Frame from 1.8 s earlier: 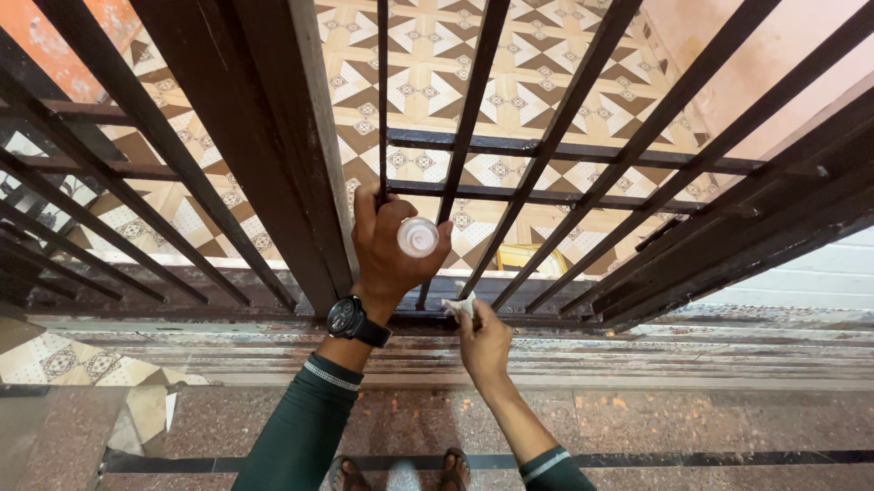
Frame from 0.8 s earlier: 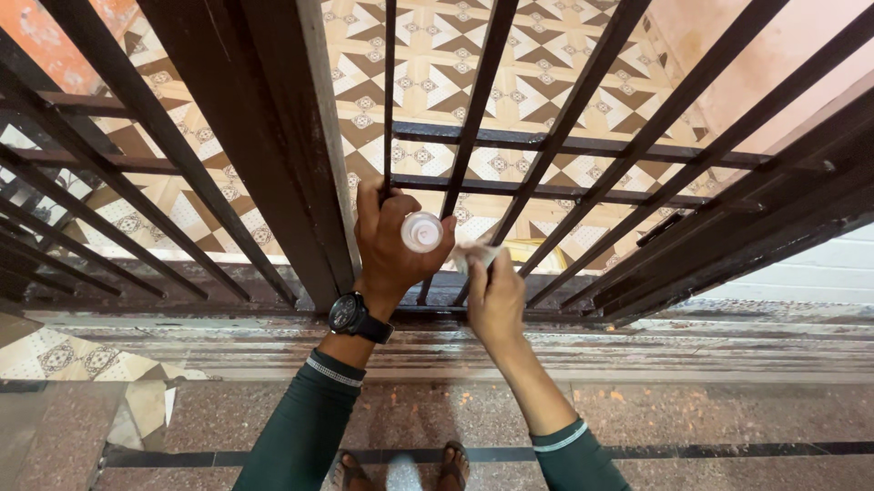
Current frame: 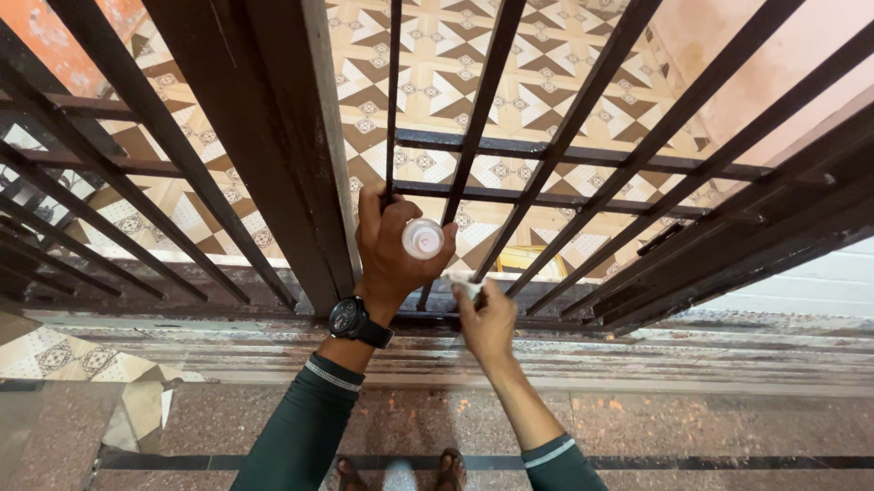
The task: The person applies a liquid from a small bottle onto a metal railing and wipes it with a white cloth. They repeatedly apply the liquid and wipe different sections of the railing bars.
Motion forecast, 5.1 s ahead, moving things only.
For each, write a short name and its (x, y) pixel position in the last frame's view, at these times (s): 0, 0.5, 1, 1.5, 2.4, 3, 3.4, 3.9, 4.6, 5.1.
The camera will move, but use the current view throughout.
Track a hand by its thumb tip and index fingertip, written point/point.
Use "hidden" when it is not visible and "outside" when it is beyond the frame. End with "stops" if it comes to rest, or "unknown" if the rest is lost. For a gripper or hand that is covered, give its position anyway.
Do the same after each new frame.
small clear spray bottle: (422, 240) (423, 239) (421, 238) (420, 238) (421, 241) (420, 242) (420, 241) (420, 242) (419, 243) (478, 260)
white cloth: (464, 286) (495, 227) (458, 289) (453, 296) (483, 243) (455, 302) (502, 291) (766, 230) (738, 218) (728, 237)
left hand: (453, 225)/(414, 213) (453, 225)/(414, 214) (451, 225)/(415, 212) (451, 225)/(413, 212) (452, 229)/(416, 215) (450, 229)/(414, 213) (453, 228)/(415, 212) (453, 226)/(414, 209) (451, 222)/(416, 217) (492, 250)/(466, 241)
right hand: (462, 285)/(462, 284) (495, 223)/(489, 221) (458, 288)/(459, 283) (450, 297)/(453, 292) (487, 243)/(486, 241) (454, 302)/(459, 299) (505, 294)/(508, 274) (749, 216)/(743, 206) (751, 223)/(736, 201) (731, 234)/(733, 211)

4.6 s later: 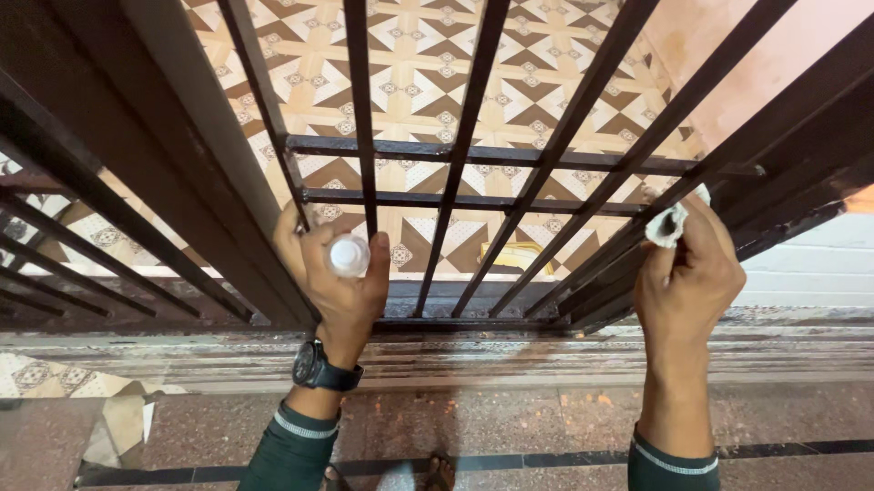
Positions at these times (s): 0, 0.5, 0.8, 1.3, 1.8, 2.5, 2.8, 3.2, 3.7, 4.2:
small clear spray bottle: (350, 256) (416, 271) (424, 275) (473, 314) (478, 297) (526, 279) (590, 271) (490, 268) (386, 264) (503, 243)
white cloth: (672, 221) (665, 241) (661, 240) (668, 233) (668, 234) (673, 238) (672, 237) (672, 236) (670, 238) (664, 237)
left hand: (383, 234)/(347, 230) (431, 260)/(403, 252) (425, 259)/(403, 247) (480, 312)/(496, 296) (500, 311)/(479, 274) (550, 297)/(546, 212) (591, 274)/(628, 193) (557, 272)/(590, 211) (394, 251)/(386, 207) (513, 263)/(528, 211)
right hand: (685, 226)/(670, 204) (668, 238)/(669, 214) (654, 230)/(662, 206) (647, 226)/(657, 195) (651, 223)/(655, 195) (654, 232)/(676, 204) (647, 230)/(668, 201) (650, 227)/(668, 201) (649, 230)/(668, 204) (644, 231)/(667, 204)

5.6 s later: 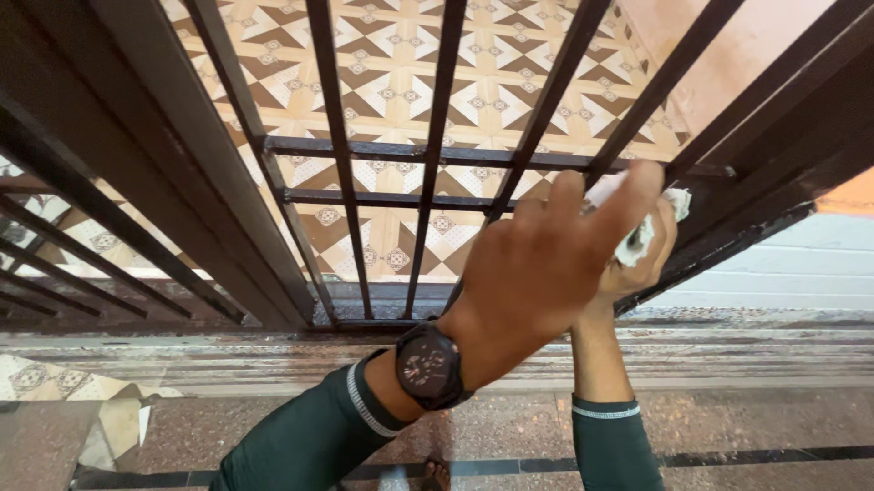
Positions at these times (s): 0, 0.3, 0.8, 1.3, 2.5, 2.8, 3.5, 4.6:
small clear spray bottle: (601, 195) (520, 183) (426, 190) (302, 188) (351, 267) (363, 251) stops
white cloth: (642, 236) (637, 231) (637, 230) (636, 230) (632, 219) (619, 221) (621, 238) (673, 189)
left hand: (609, 219)/(649, 156) (515, 208)/(557, 140) (443, 223)/(457, 149) (309, 197)/(280, 130) (373, 259)/(352, 231) (380, 242)/(366, 234) (380, 233)/(362, 222) (384, 232)/(364, 223)
right hand: (575, 214)/(604, 191) (624, 216)/(641, 195) (624, 218)/(639, 196) (624, 216)/(631, 196) (612, 213)/(621, 195) (614, 216)/(621, 191) (612, 229)/(623, 204) (665, 181)/(661, 146)

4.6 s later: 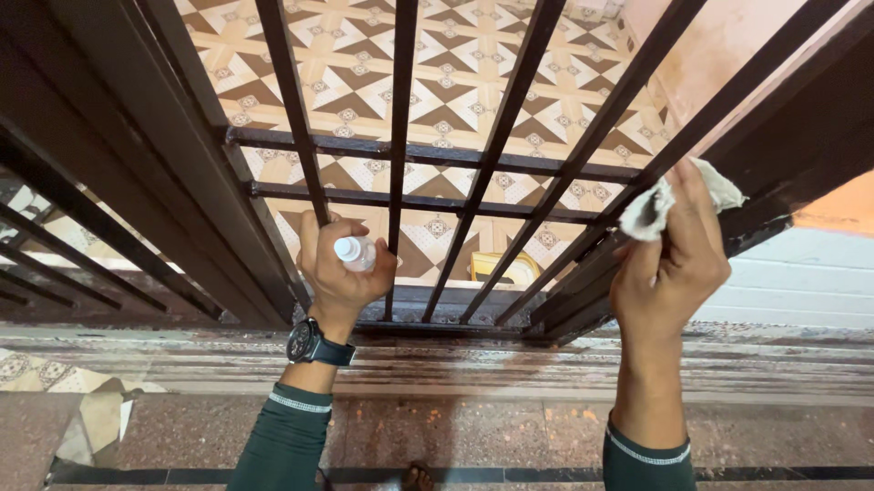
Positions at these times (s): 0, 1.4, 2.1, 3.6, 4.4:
white cloth: (672, 200) (501, 284) (498, 287) (656, 194) (652, 217)
right hand: (665, 192)/(661, 156) (488, 311)/(495, 266) (521, 316)/(494, 276) (650, 193)/(659, 155) (656, 242)/(656, 198)

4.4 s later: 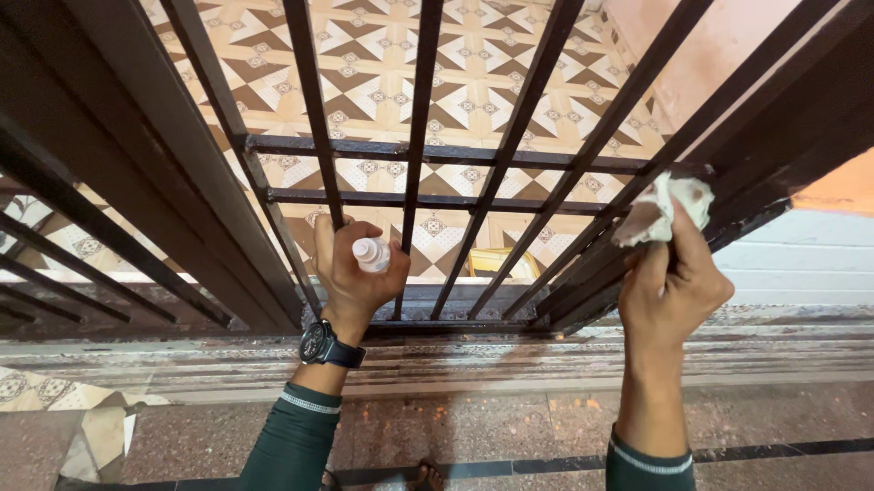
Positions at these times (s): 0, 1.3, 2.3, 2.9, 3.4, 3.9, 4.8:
white cloth: (662, 210) (571, 207) (575, 228) (615, 165) (634, 146) (584, 203) (577, 227)
right hand: (666, 233)/(666, 191) (563, 226)/(545, 208) (573, 244)/(574, 210) (615, 183)/(589, 169) (620, 162)/(595, 168) (570, 223)/(555, 203) (592, 240)/(589, 204)

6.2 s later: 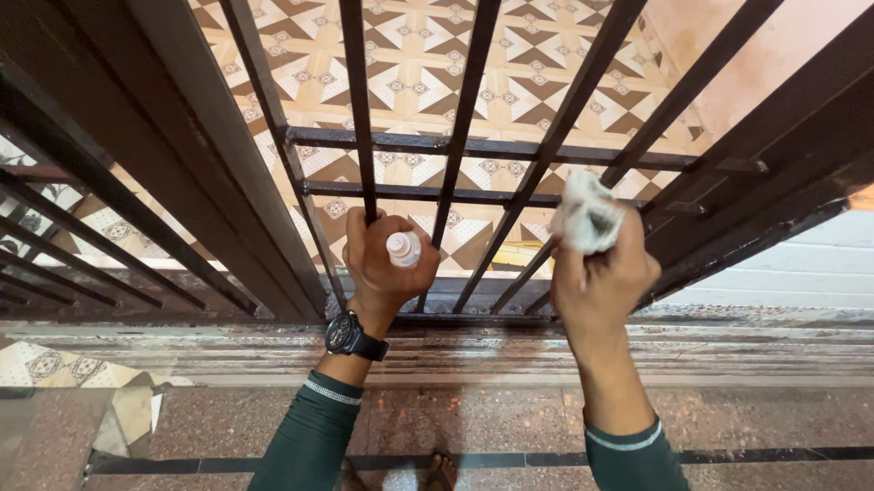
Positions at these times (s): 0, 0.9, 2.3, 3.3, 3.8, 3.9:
white cloth: (589, 214) (549, 203) (566, 175) (523, 228) (537, 231) (544, 231)
right hand: (571, 215)/(588, 204) (540, 214)/(525, 215) (562, 181)/(559, 138) (532, 228)/(539, 197) (547, 222)/(562, 188) (544, 229)/(550, 200)

